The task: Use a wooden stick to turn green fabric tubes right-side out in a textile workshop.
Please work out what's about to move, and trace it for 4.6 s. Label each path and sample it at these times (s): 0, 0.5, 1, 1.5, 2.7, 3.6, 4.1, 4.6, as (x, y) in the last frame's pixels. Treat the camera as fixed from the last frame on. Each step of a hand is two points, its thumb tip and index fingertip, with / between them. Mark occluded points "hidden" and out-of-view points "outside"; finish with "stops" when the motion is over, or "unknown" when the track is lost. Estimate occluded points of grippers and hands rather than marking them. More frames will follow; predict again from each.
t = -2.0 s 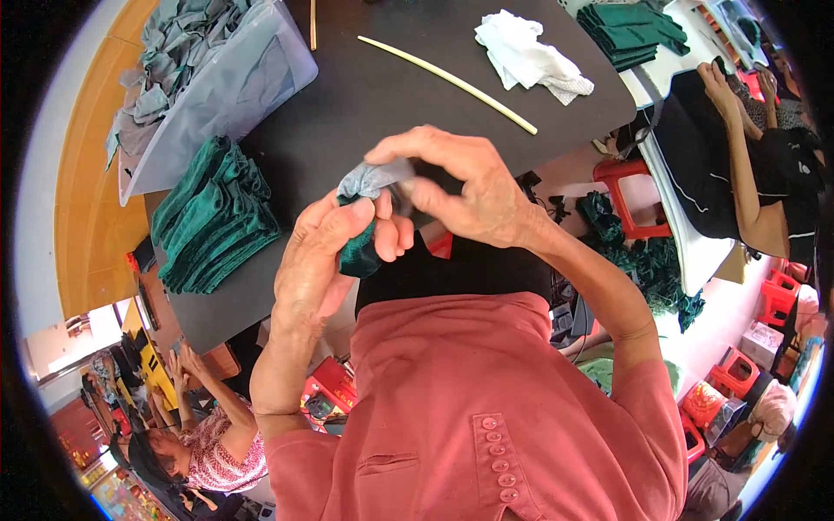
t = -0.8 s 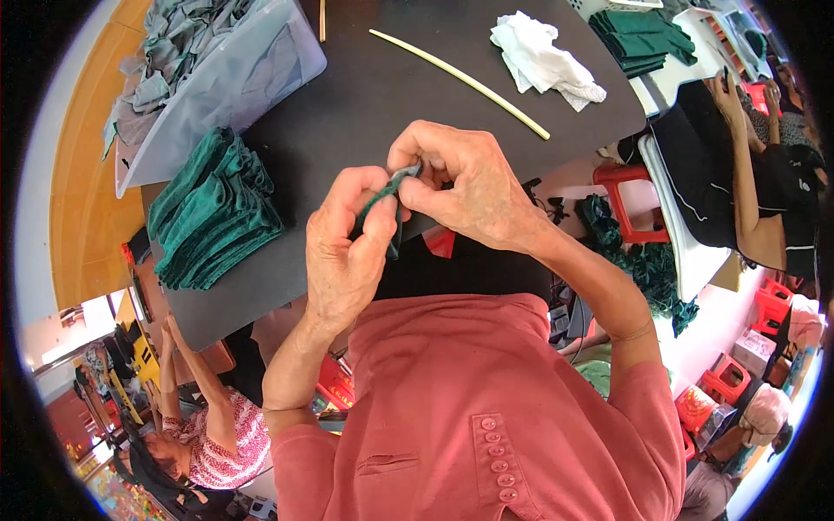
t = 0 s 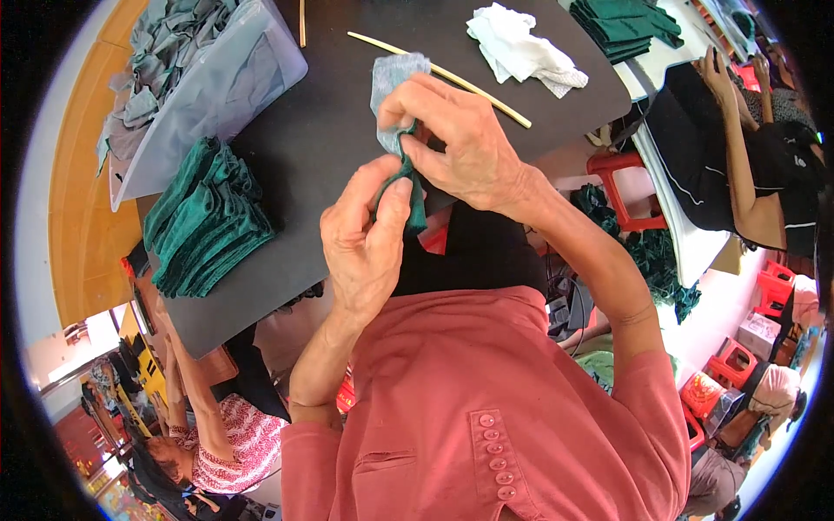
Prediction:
green velvet fabric tube: (403, 150) (406, 159) (406, 151) (412, 150) (407, 129) (413, 114) (406, 107) (422, 117)
left hand: (403, 189)/(401, 164) (353, 164)/(357, 142) (391, 128)/(420, 119) (379, 118)/(405, 110) (382, 158)/(380, 152) (387, 128)/(384, 128) (394, 136)/(404, 133) (395, 137)/(390, 120)
right hand: (409, 137)/(396, 120) (396, 144)/(380, 87) (401, 129)/(385, 57) (409, 125)/(410, 79) (407, 125)/(411, 106) (404, 120)/(425, 106) (398, 116)/(412, 98) (411, 128)/(432, 108)

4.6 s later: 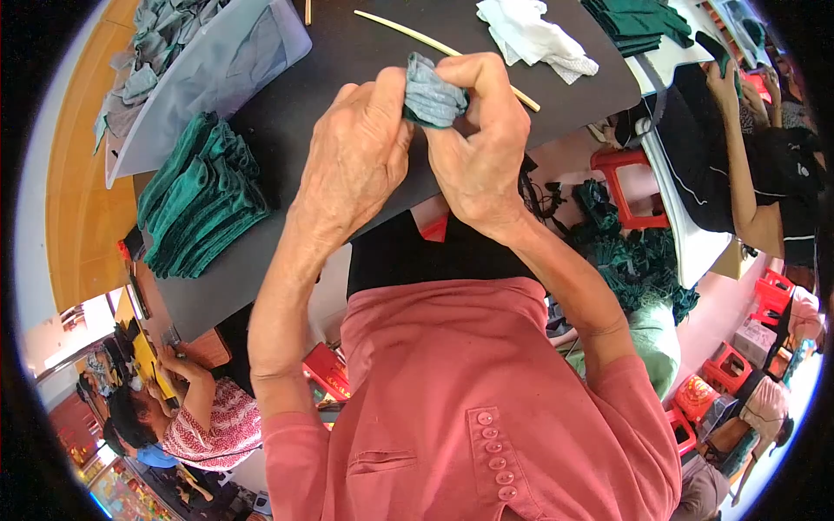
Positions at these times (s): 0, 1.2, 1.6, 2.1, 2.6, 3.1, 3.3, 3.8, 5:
green velvet fabric tube: (431, 95) (408, 171) (425, 113) (421, 135) (419, 154) (455, 154) (445, 145) (450, 141) (461, 145)
left hand: (401, 114)/(398, 96) (442, 143)/(406, 114) (376, 153)/(394, 103) (371, 171)/(366, 139) (374, 182)/(385, 149) (354, 184)/(358, 165) (388, 182)/(404, 160) (406, 171)/(412, 139) (402, 185)/(413, 170)
right hand: (419, 105)/(442, 85) (460, 181)/(451, 218) (461, 106)/(419, 149) (435, 166)/(401, 188) (467, 122)/(425, 191) (508, 116)/(453, 191) (461, 175)/(444, 210) (434, 215)/(439, 195) (462, 189)/(466, 198)

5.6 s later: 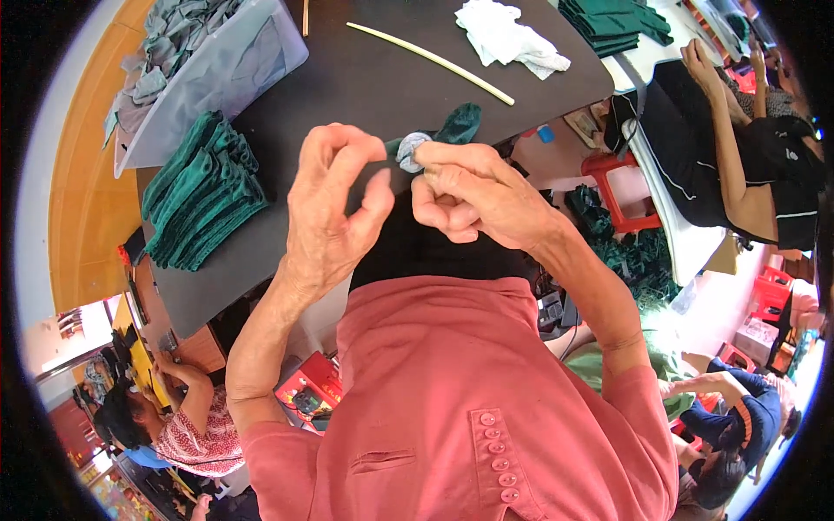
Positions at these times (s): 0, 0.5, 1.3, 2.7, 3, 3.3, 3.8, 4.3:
green velvet fabric tube: (424, 143) (413, 129) (401, 97) (418, 91) (409, 105) (411, 119) stops
left hand: (373, 177)/(380, 149) (371, 149)/(372, 130) (368, 128)/(362, 105) (401, 140)/(421, 115) (364, 128)/(395, 71) (349, 138)/(370, 96) (361, 146)/(372, 116) (370, 146)/(377, 122)
right hand: (429, 173)/(427, 189) (401, 196)/(381, 164) (385, 167)/(378, 140) (400, 141)/(376, 79) (384, 159)/(380, 169) (421, 137)/(463, 180) (441, 117)/(431, 184) (442, 117)/(426, 191)

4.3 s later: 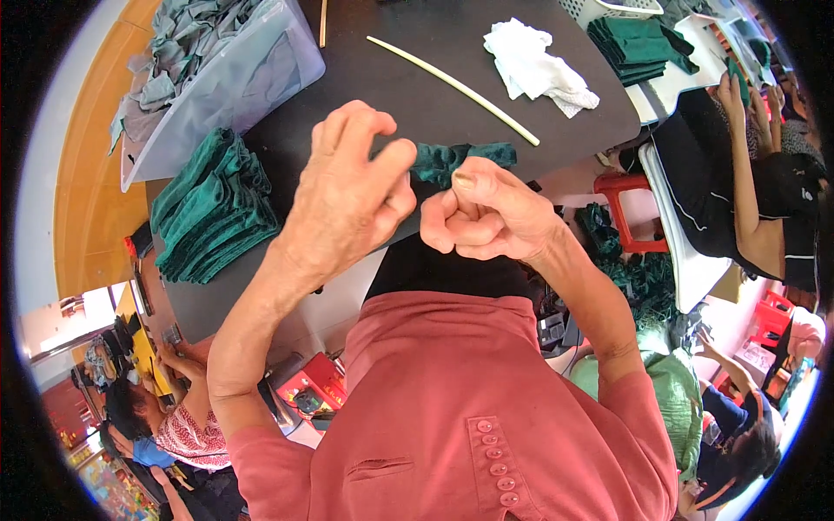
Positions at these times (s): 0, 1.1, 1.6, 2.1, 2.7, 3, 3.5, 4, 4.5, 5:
green velvet fabric tube: (440, 162) (410, 187) (419, 183) (398, 145) (386, 141) (391, 148) (404, 141) (370, 136) (384, 137) (391, 112)
pale curved wooden stick: (460, 85) (460, 85) (460, 85) (460, 85) (460, 85) (460, 85) (460, 85) (460, 85) (435, 66) (487, 107)
left hand: (389, 181)/(398, 160) (341, 168)/(353, 155) (352, 208)/(351, 225) (366, 219)/(353, 182) (360, 229)/(368, 205) (366, 226)/(366, 199) (404, 182)/(402, 151) (350, 134)/(359, 133) (358, 187)/(353, 164) (385, 135)/(379, 125)
right hand: (468, 166)/(445, 238) (419, 223)/(428, 132) (464, 139)/(456, 139) (445, 98)/(434, 85) outside (518, 30)/(532, 33) (518, 53)/(521, 31) (502, 55)/(520, 14) (455, 84)/(454, 62) (515, 136)/(501, 108)

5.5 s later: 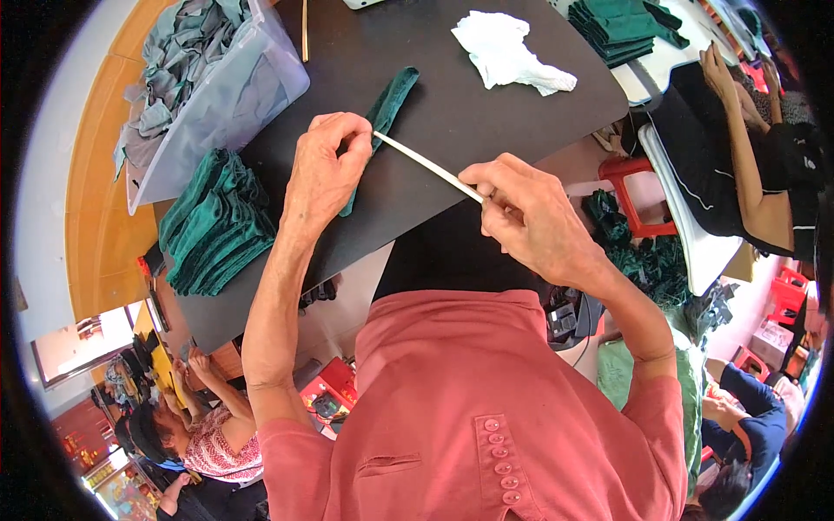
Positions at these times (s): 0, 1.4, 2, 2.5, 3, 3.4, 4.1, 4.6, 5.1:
green velvet fabric tube: (375, 130) (383, 175) (375, 192) (407, 212) (407, 203) (401, 205) (401, 204) (404, 217) (387, 206)
pale curved wooden stick: (461, 185) (442, 198) (431, 198) (461, 229) (459, 226) (454, 224) (449, 227) (436, 240) (432, 228)
left hand: (363, 137)/(365, 136) (384, 163)/(403, 179) (340, 168)/(357, 147) (387, 190)/(381, 170) (374, 193)/(382, 170) (351, 194)/(373, 176) (365, 196)/(382, 172) (374, 197)/(385, 197) (342, 179)/(368, 173)
right hand: (499, 204)/(474, 183) (458, 209)/(443, 189) (442, 209)/(430, 189) (466, 237)/(459, 223) (467, 234)/(462, 216) (465, 239)/(459, 221) (452, 236)/(444, 224) (442, 249)/(426, 246) (441, 241)/(432, 226)

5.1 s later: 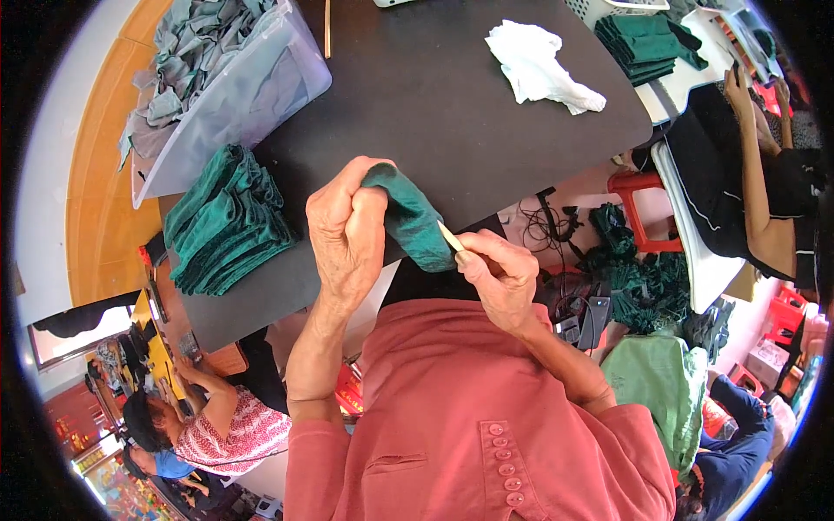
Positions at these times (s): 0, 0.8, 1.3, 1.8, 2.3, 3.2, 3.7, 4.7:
green velvet fabric tube: (412, 219) (416, 220) (418, 222) (427, 219) (462, 209) (452, 208) (467, 211) (471, 223)
pale curved wooden stick: (455, 242) (452, 245) (453, 248) (467, 237) (486, 242) (475, 238) (482, 247) (490, 245)
left hand: (366, 188)/(393, 183) (373, 193)/(402, 192) (377, 207)/(401, 199) (390, 204)/(407, 209) (404, 190)/(403, 135) (427, 197)/(425, 199) (435, 199)/(445, 194) (453, 210)/(469, 199)
right hand: (461, 255)/(453, 239) (459, 254)/(451, 240) (456, 256)/(446, 241) (472, 242)/(467, 226) (490, 247)/(472, 235) (479, 250)/(465, 234) (482, 251)/(466, 248) (479, 251)/(484, 233)

